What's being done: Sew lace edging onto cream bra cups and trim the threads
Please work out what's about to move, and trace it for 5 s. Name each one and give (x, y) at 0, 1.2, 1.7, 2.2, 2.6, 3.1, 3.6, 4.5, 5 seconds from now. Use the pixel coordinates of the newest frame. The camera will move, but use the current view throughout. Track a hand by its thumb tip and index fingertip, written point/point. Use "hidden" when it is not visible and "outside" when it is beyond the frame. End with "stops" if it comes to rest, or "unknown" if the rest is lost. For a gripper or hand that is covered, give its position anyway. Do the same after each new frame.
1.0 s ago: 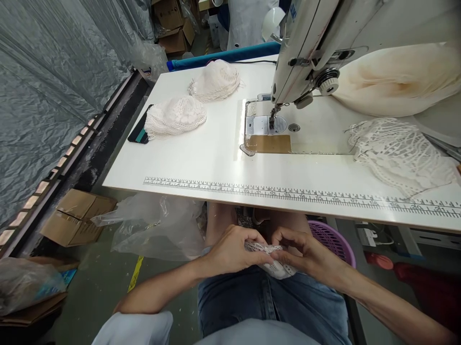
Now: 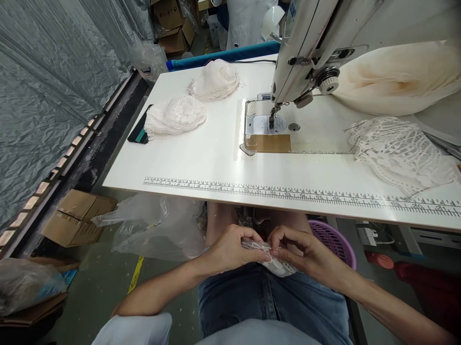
cream lace bra cup: (272, 259) (250, 167) (254, 161) (252, 149) (266, 140) (259, 130) (247, 119) (246, 114) (245, 115)
left hand: (274, 258)/(268, 252) (271, 133)/(263, 139) (279, 131)/(274, 136) (268, 116)/(264, 123) (272, 147)/(272, 130) (266, 141)/(269, 126) (265, 136)/(270, 141) (274, 132)/(282, 131) (275, 132)/(284, 128)
right hand: (273, 248)/(275, 254) (286, 148)/(295, 158) (301, 141)/(278, 143) (298, 140)/(277, 142) (296, 139)/(276, 141) (300, 134)/(276, 136) (300, 139)/(277, 139) (298, 138)/(278, 145) (291, 136)/(281, 120)

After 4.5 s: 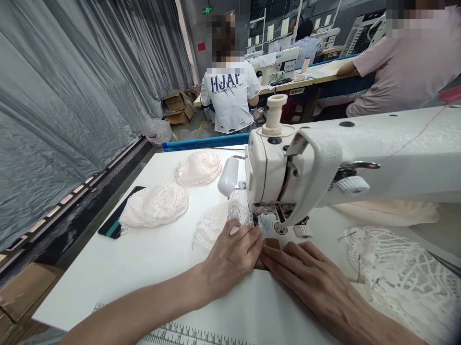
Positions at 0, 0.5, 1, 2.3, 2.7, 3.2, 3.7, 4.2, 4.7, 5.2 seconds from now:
cream lace bra cup: (223, 218) (222, 218) (226, 231) (222, 218) (220, 218) (219, 209) (218, 311) hidden hidden hidden
left hand: (255, 244)/(264, 240) (256, 244)/(266, 237) (239, 275)/(241, 280) (257, 239)/(264, 235) (253, 236)/(260, 235) (248, 215)/(247, 220) (239, 268)/(233, 258) unknown
right hand: (283, 268)/(262, 264) (275, 257)/(259, 233) (272, 261)/(256, 246) (276, 271)/(260, 254) (273, 274)/(261, 251) (269, 271)/(258, 247) (269, 291)/(257, 247) unknown

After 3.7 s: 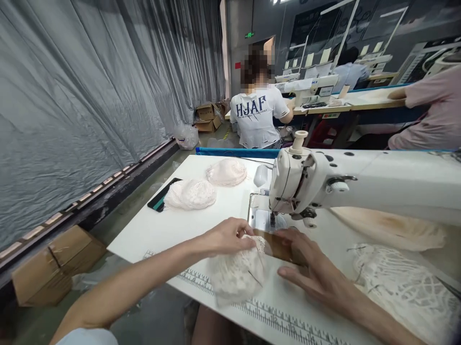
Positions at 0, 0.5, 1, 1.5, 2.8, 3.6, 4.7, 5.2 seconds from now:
cream lace bra cup: (239, 270) outside outside outside outside outside outside outside
left hand: (259, 244)/(253, 240) outside outside outside outside outside outside outside
right hand: (279, 266)/(273, 236) outside outside outside outside outside outside outside

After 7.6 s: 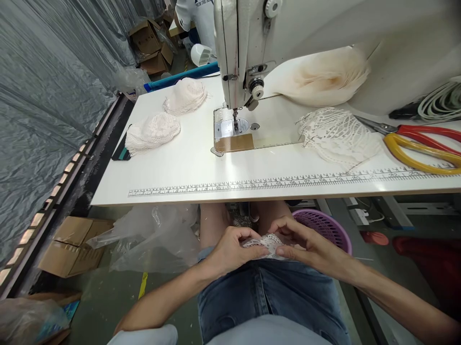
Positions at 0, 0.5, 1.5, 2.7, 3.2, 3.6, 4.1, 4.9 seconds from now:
cream lace bra cup: (268, 246) (268, 252) (267, 253) (243, 247) (217, 167) (221, 163) (222, 146) (224, 135)
left hand: (270, 250)/(266, 248) (272, 254)/(267, 252) (271, 255)/(267, 252) (238, 235)/(236, 239) (227, 138)/(225, 139) (236, 137)/(235, 138) (227, 119)/(226, 125) (231, 144)/(234, 129)
right hand: (276, 247)/(272, 238) (269, 247)/(271, 247) (269, 244)/(272, 248) (242, 239)/(256, 246) (250, 143)/(252, 150) (252, 139)/(237, 142) (252, 138)/(235, 139) (249, 138)/(235, 136)

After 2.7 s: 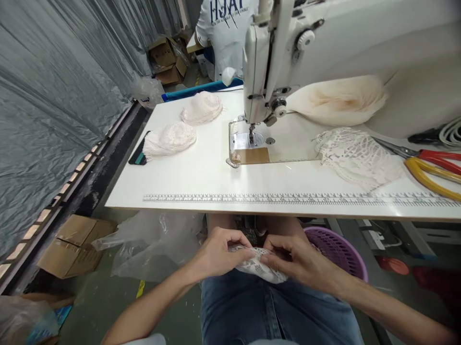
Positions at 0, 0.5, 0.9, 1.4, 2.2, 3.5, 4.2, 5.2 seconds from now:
cream lace bra cup: (259, 264) (233, 178) (237, 174) (238, 158) (240, 147) (227, 135) (225, 130) (250, 204)
left hand: (254, 249)/(251, 254) (244, 150)/(241, 151) (252, 149)/(250, 151) (244, 132)/(242, 137) (246, 155)/(250, 141) (248, 148)/(251, 152) (245, 142)/(245, 148) (254, 193)/(243, 192)
right hand: (259, 255)/(272, 263) (268, 157)/(269, 164) (270, 153)/(253, 154) (269, 152)/(252, 152) (266, 151)/(251, 148) (261, 157)/(255, 152) (259, 157)/(252, 146) (258, 192)/(259, 199)

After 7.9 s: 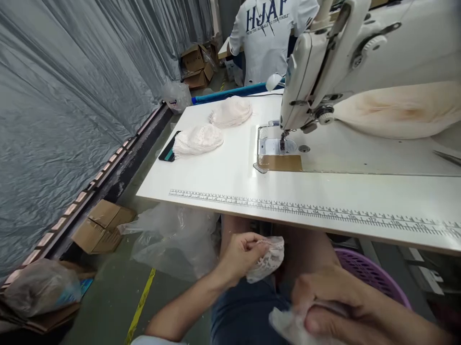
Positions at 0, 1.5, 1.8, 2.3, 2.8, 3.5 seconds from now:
cream lace bra cup: (267, 258) (278, 278) (271, 274) (267, 280) (270, 282) (277, 283)
left hand: (275, 247)/(275, 249) (276, 278)/(274, 277) (264, 272)/(263, 275) (270, 289)/(268, 283) (266, 280)/(263, 280) (261, 280)/(258, 278)
right hand: (312, 328)/(305, 331) (289, 282)/(269, 251) (288, 270)/(284, 278) (274, 279)/(280, 287) unknown

